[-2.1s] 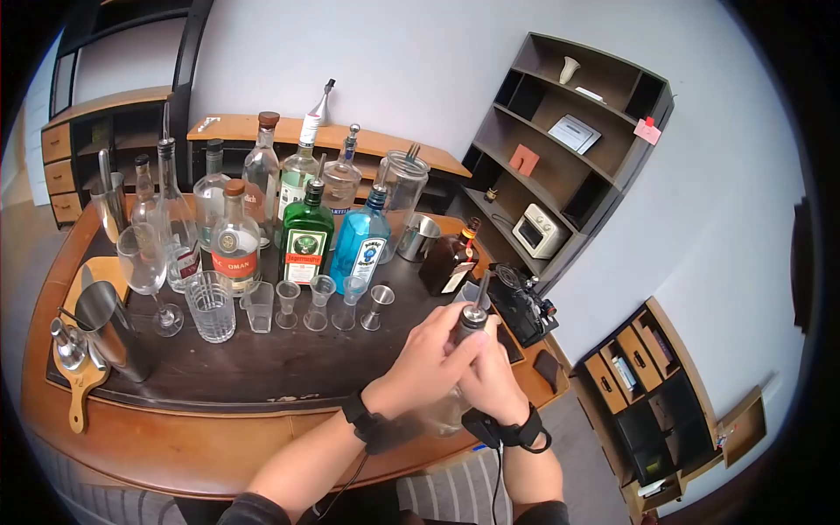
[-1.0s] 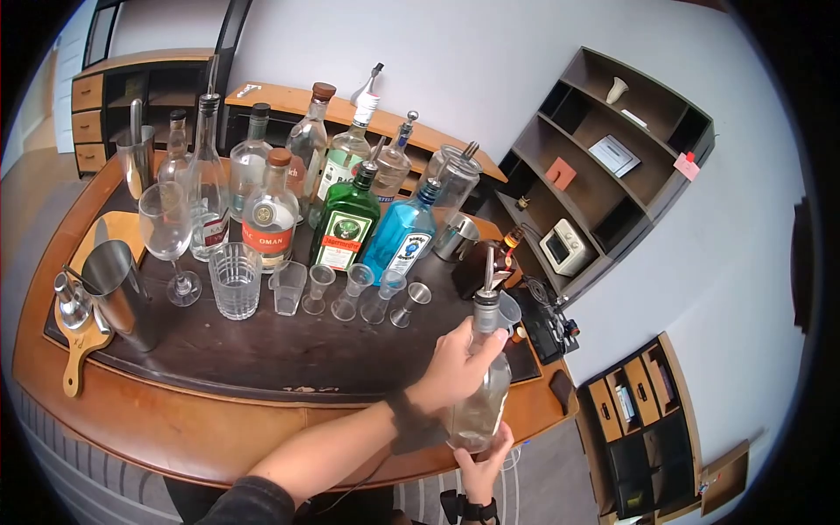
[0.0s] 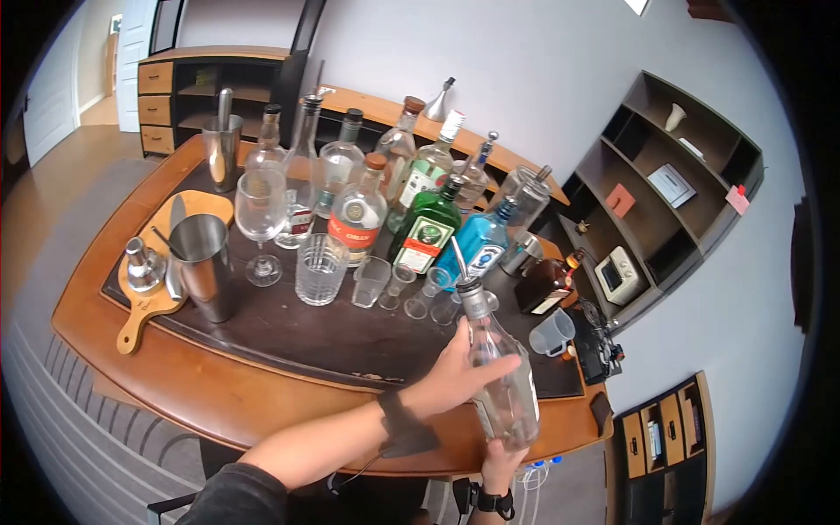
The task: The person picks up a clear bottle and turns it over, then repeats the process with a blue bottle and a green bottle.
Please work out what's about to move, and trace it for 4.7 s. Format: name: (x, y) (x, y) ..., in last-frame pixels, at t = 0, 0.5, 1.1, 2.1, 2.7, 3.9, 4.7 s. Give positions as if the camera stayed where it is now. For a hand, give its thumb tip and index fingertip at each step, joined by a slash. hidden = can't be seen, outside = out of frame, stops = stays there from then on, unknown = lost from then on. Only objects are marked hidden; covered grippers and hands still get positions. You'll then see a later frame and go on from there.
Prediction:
clear glass bottle with metal pourer: (500, 378) (469, 386) (468, 389) (475, 387) (480, 381) (485, 375) (488, 374)
left hand: (512, 361)/(493, 324) (469, 376)/(450, 333) (464, 371)/(447, 342) (462, 370)/(444, 339) (460, 371)/(449, 334) (457, 361)/(445, 331) (459, 359)/(445, 331)
right hand: (494, 442)/(522, 408) (460, 443)/(508, 417) (461, 445)/(511, 418) (473, 439)/(528, 411) (481, 436)/(535, 407) (491, 429)/(548, 398) (501, 429)/(552, 398)

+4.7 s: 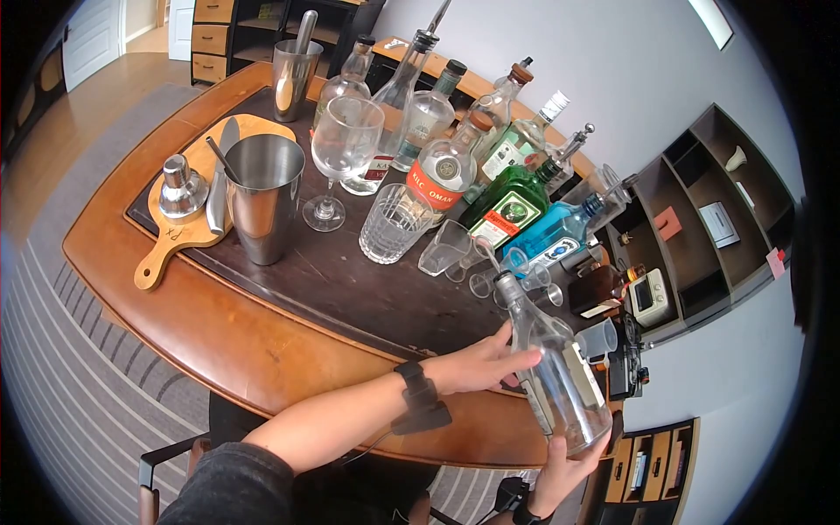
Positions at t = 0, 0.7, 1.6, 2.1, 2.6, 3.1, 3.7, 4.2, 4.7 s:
clear glass bottle with metal pourer: (556, 374) (562, 374) (565, 369) (569, 367) (569, 365) (571, 361) (571, 356) stops
left hand: (540, 355)/(517, 318) (541, 354)/(515, 320) (538, 348)/(520, 316) (537, 344)/(524, 314) (536, 341)/(526, 313) (535, 340)/(529, 314) (535, 334)/(531, 314) stops
right hand: (558, 434)/(604, 410) (569, 436)/(612, 409) (573, 433)/(619, 404) (574, 432)/(626, 400) (577, 429)/(630, 396) unknown

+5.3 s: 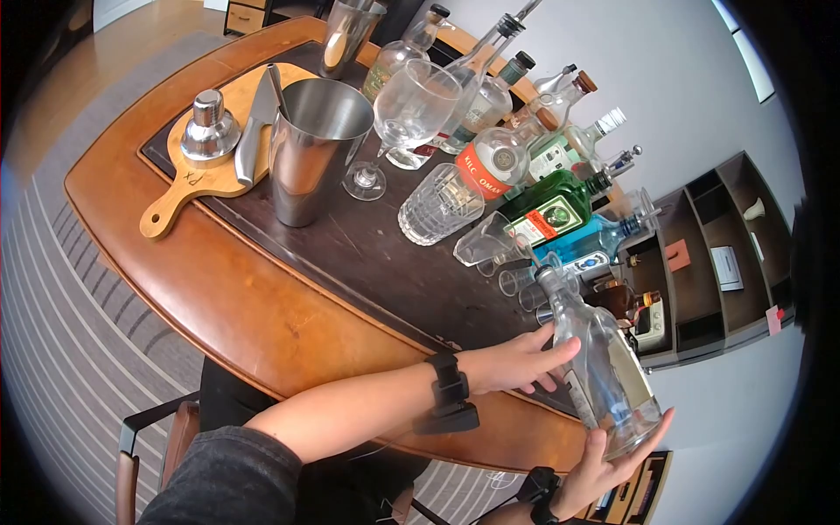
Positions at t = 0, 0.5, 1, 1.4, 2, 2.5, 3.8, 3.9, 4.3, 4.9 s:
clear glass bottle with metal pourer: (602, 365) (605, 364) (607, 362) (611, 361) (612, 358) (612, 357) (624, 348) (626, 346) (630, 347) (636, 342)
left hand: (578, 340)/(571, 325) (579, 334)/(569, 322) (579, 332)/(571, 323) (577, 332)/(573, 326) (576, 328)/(567, 323) (575, 328)/(566, 324) (577, 321)/(565, 326) (579, 320)/(566, 323) (585, 322)/(571, 325) (588, 317)/(576, 323)
right hand: (604, 430)/(670, 409) (617, 426)/(672, 403) (626, 423)/(676, 399) unknown

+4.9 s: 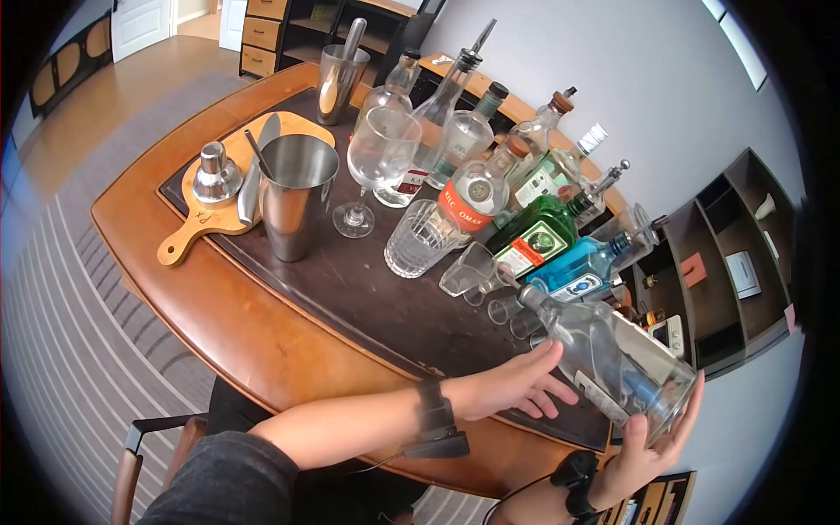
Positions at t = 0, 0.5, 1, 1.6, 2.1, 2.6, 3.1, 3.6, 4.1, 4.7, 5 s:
clear glass bottle with metal pourer: (613, 362) (616, 356) (618, 353) (619, 357) (622, 355) (622, 356) (621, 357) (619, 354) (611, 370) (588, 394) (566, 408)
left hand: (558, 339)/(557, 347) (558, 334)/(558, 342) (563, 333)/(557, 345) (564, 339)/(566, 349) (565, 338)/(569, 340) (565, 337)/(569, 341) (562, 339)/(568, 343) (565, 340)/(571, 347) (566, 352)/(565, 346) (562, 373)/(554, 360) (565, 408)/(555, 360)
right hand: (643, 413)/(698, 375) (650, 405)/(702, 364) (650, 402)/(700, 363) (651, 408)/(700, 369) (654, 409)/(703, 371) (654, 410)/(705, 373) (654, 410)/(704, 373) (651, 412)/(698, 373) (637, 429)/(680, 401) (603, 455)/(641, 433) (546, 471)/(600, 441)

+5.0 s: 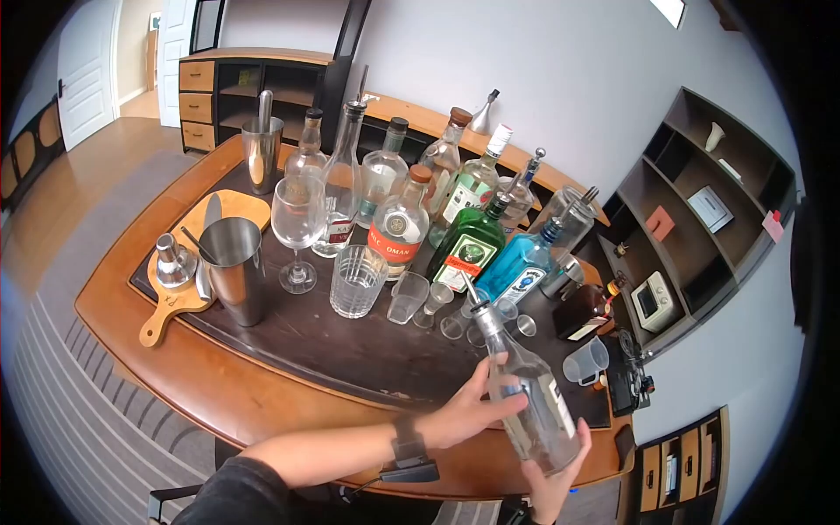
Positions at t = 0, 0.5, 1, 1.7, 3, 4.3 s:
clear glass bottle with metal pourer: (529, 400) (517, 402) (516, 433) (580, 414) (562, 294) (560, 292)
left hand: (521, 401)/(507, 359) (532, 426)/(515, 349) (527, 475)/(538, 397) (466, 419)/(463, 379) (430, 406)/(423, 391) (428, 389)/(425, 361)
right hand: (525, 463)/(580, 421) (483, 473)/(545, 433) (561, 445)/(607, 401) (633, 373)/(639, 372) (588, 247)/(601, 255) (538, 223)/(555, 233)

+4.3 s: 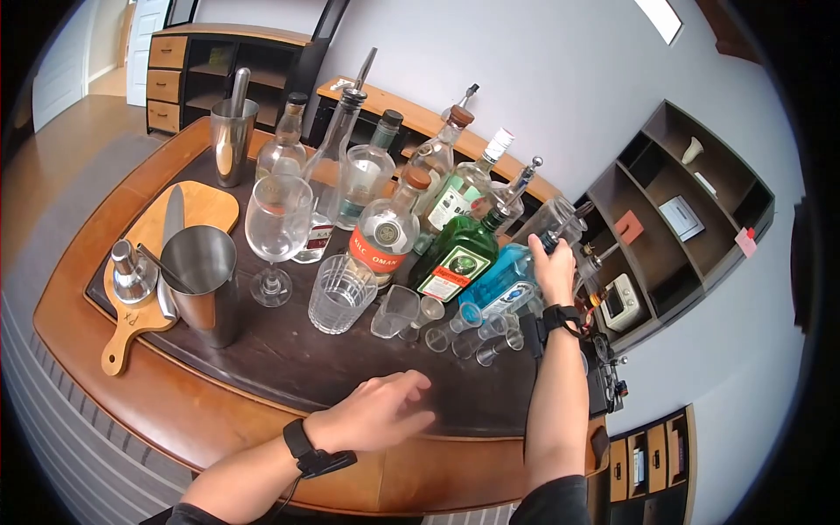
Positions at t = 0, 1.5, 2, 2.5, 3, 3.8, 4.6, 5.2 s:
blue Bombay Sapphire bottle: (505, 282) (514, 456) (501, 457) (527, 451) (520, 453) (526, 436) (542, 437) (550, 426)
left hand: (431, 419)/(424, 387) (563, 464)/(578, 417) (565, 454)/(574, 419) (571, 415)/(568, 400) (541, 393)/(537, 389) (538, 391)/(509, 366) (540, 397)/(524, 377) (536, 391)/(510, 373)
right hand: (533, 236)/(547, 246) (557, 442)/(569, 421) (532, 461)/(545, 433) (464, 513)/(530, 475) (476, 507)/(548, 489) (508, 497)/(570, 467) (524, 494)/(579, 471) (551, 483)/(596, 456)

